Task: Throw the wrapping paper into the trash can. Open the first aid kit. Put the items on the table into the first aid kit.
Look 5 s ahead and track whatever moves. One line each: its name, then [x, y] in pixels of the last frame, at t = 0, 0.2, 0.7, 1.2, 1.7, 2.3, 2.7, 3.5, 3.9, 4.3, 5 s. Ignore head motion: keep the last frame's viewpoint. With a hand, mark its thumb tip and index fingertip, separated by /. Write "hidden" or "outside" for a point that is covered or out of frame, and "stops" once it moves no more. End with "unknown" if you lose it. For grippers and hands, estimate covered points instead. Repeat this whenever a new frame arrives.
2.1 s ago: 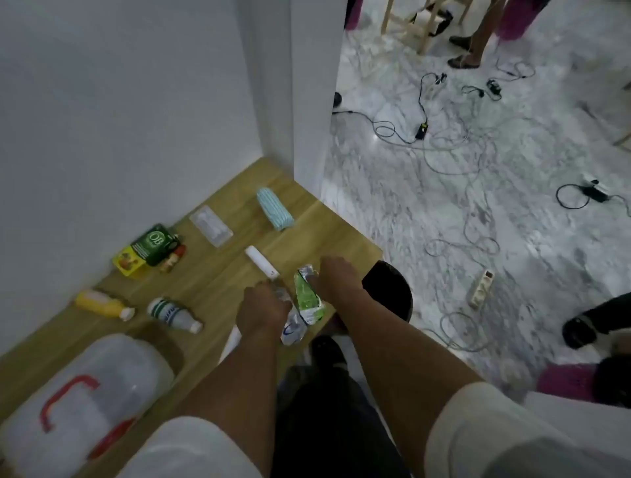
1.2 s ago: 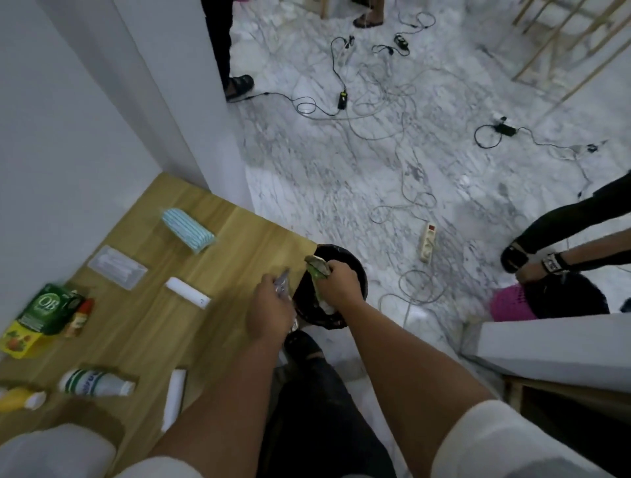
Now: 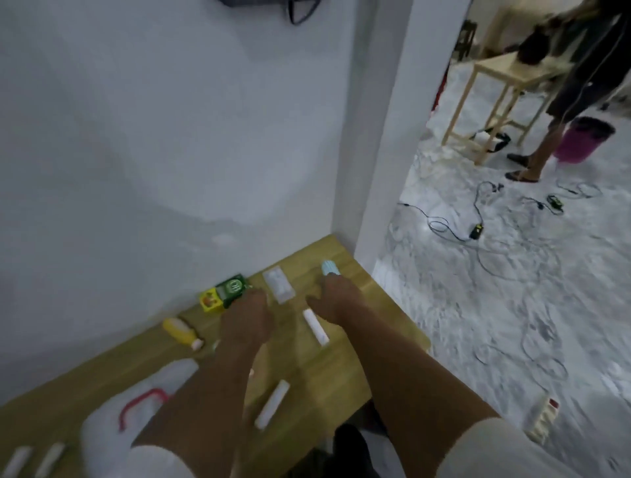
white first aid kit with clear lid: [128, 414] [128, 414] [128, 414] [150, 444] [154, 430] [166, 424] [169, 412] [173, 424] [172, 419] [171, 421] [170, 425]
green and yellow medicine box: [224, 293] [224, 293] [224, 293] [224, 293] [224, 293] [224, 293] [224, 293] [224, 293] [221, 299] [220, 302] [199, 332]
left hand: [270, 312]/[265, 302] [179, 326]/[167, 317] [88, 417]/[80, 411] outside outside/[80, 468] outside/[104, 463] outside/[107, 459] [168, 472]/[96, 444] [170, 469]/[102, 443] [171, 465]/[108, 447] [158, 474]/[111, 437]
right hand: [306, 297]/[319, 283] [219, 296]/[231, 277] [135, 379]/[142, 358] [178, 458]/[147, 430] [169, 438]/[155, 427] [108, 355]/[132, 341] [138, 342]/[172, 302] [210, 309]/[218, 306] [230, 312]/[228, 290] [231, 312]/[226, 289] [205, 343]/[201, 309]

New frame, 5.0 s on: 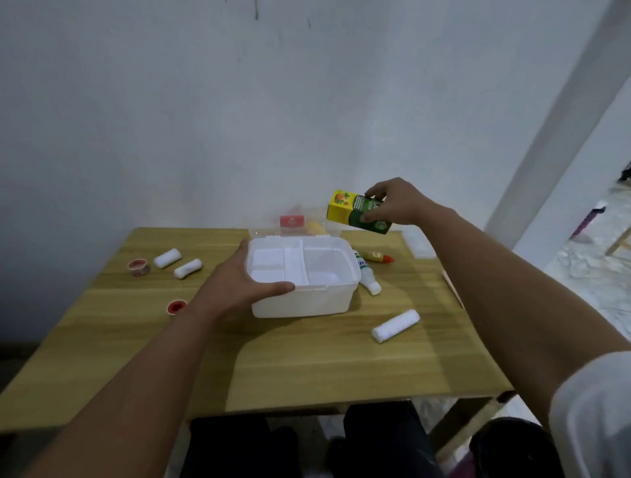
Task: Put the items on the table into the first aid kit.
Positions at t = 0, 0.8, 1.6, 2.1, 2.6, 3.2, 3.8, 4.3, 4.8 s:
green and yellow medicine box: [359, 212] [321, 262] [314, 265] [312, 268] stops
small clear plastic case: [418, 243] [418, 243] [418, 243] [418, 243] [414, 241] [409, 238] [329, 240] [313, 256] [313, 265]
right hand: [362, 220]/[367, 197] [314, 270]/[310, 244] [303, 276]/[305, 265] [310, 277]/[314, 267] [387, 227]/[387, 225] [414, 251]/[417, 246] [349, 246]/[341, 227] [322, 270]/[311, 249] [312, 277]/[307, 254]

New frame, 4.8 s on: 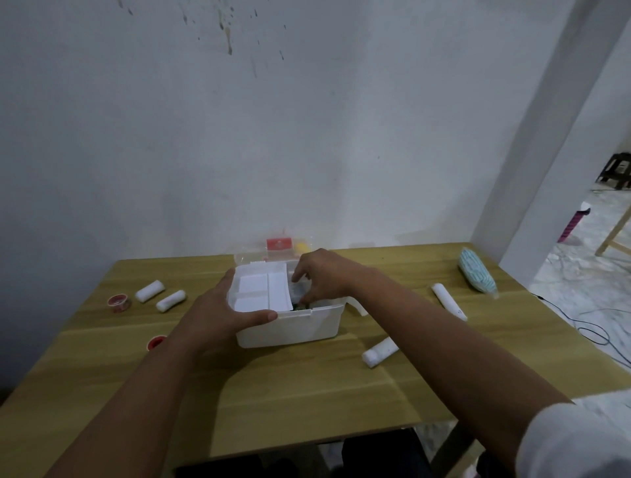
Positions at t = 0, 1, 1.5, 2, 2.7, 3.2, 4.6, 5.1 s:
pack of light blue masks: [477, 270] [477, 270] [470, 259] [435, 245] [320, 292] [303, 305] hidden hidden
left hand: [275, 311]/[246, 263] [274, 312]/[247, 264] [278, 313]/[254, 267] [276, 311]/[246, 262] [276, 312]/[252, 264] [277, 311]/[247, 263] [263, 311]/[239, 265] [261, 310]/[236, 261]
right hand: [298, 302]/[292, 278] [309, 267]/[308, 253] [462, 284]/[473, 274] [440, 261]/[444, 256] [339, 281]/[320, 273] [311, 304]/[297, 297] [328, 269]/[332, 258] [319, 261]/[322, 262]

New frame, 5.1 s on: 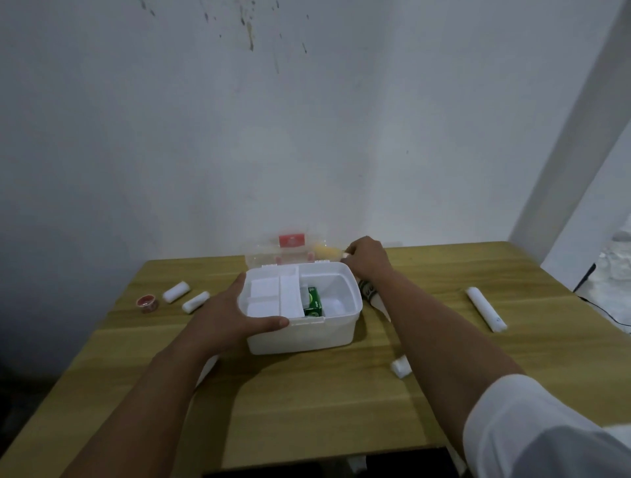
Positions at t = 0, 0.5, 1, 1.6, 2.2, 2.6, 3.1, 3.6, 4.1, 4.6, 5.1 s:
white first aid kit with clear lid: [301, 306] [318, 300] stops
yellow bottle with white cap: [330, 253] [371, 223] [352, 277] [350, 282] stops
white bottle with green label: [373, 297] [373, 297] [373, 297] [373, 297] [391, 256] [371, 279] [362, 287] stops
small orange bottle with red cap: [400, 291] [400, 291] [400, 291] [400, 291] [400, 291] [400, 291] [400, 291] [390, 290] [346, 263] hidden hidden
long white gauze roll: [486, 309] [486, 309] [486, 309] [486, 309] [486, 309] [486, 309] [486, 309] [486, 309] [486, 309] [486, 309] [456, 318]
left hand: [286, 316]/[260, 264] [308, 310]/[283, 263] [311, 311]/[285, 262] [310, 311]/[285, 261] [311, 310]/[283, 260] [311, 309]/[283, 260] [312, 311]/[282, 263] [314, 311]/[282, 262] [317, 311]/[288, 267] stops
right hand: [344, 263]/[347, 263] [381, 201]/[376, 196] [354, 252]/[348, 241] [388, 256]/[388, 259] [396, 250]/[409, 247] [370, 260]/[377, 249] [347, 259]/[364, 261] [400, 297]/[396, 295] [343, 264]/[345, 251] [346, 293]/[337, 287] [374, 243]/[365, 241]

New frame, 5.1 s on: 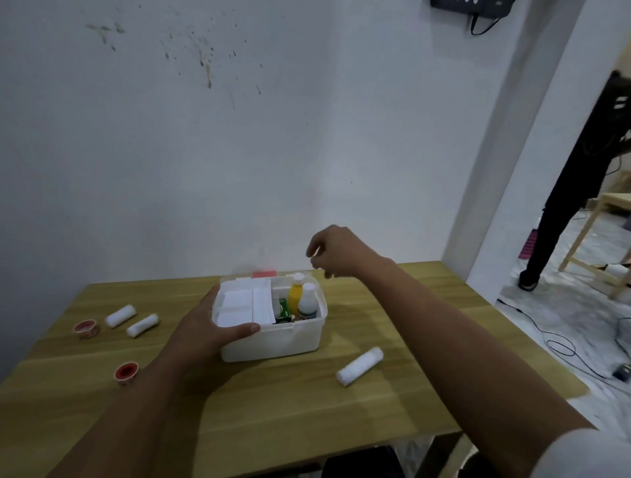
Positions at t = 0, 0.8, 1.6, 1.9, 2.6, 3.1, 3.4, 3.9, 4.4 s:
long white gauze roll: [388, 326] [349, 341] [314, 292] [309, 294] [310, 298] [308, 302] [304, 310] stops
thick white gauze roll: [360, 366] [360, 366] [326, 300] [320, 277] [321, 284] [322, 291] [317, 303] [312, 305] [314, 309]
right hand: [320, 262]/[313, 260] [362, 345]/[345, 335] [308, 282]/[318, 278] [303, 281]/[312, 261] [304, 282]/[318, 275] [298, 301]/[311, 288] [304, 307]/[304, 302] [306, 308]/[311, 297] [310, 299]/[311, 298]

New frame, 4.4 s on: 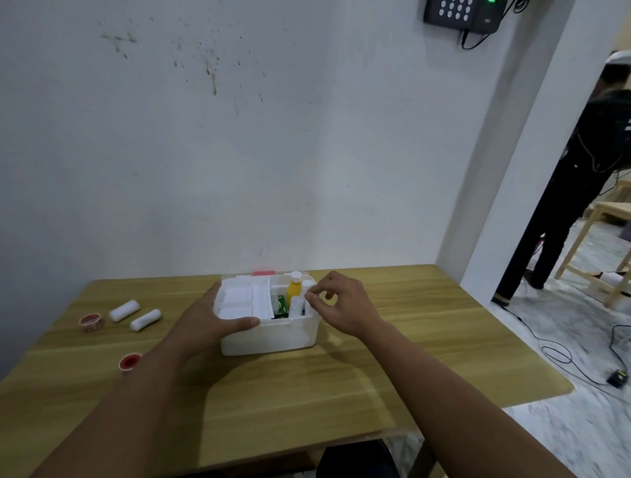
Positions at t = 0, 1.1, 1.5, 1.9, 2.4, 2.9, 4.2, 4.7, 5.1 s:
short white gauze roll: [124, 310] [206, 277] [229, 267] [242, 284] [233, 288] stops
short white gauze roll: [146, 319] [157, 308] [238, 272] [242, 293] [231, 298] stops
long white gauze roll: hidden [135, 393] [135, 393] [135, 393] [135, 393] [195, 316] [258, 301] stops
red tape roll: [130, 363] [130, 363] [130, 363] [130, 363] [130, 363] hidden [130, 362] [113, 318] [102, 324]
left hand: [260, 319]/[240, 281] [162, 306]/[162, 305] [234, 283]/[238, 264] [238, 295]/[248, 275] [171, 320]/[165, 319] [210, 305]/[188, 291] [146, 372]/[134, 359] [122, 320]/[114, 313] [109, 322]/[107, 317]
right hand: [306, 295]/[307, 295] [286, 320]/[304, 271] [285, 319]/[303, 273] [286, 320]/[303, 272] [288, 320]/[304, 276] [285, 320]/[303, 275] [289, 320]/[300, 276] [288, 321]/[295, 273] [286, 321]/[293, 271]

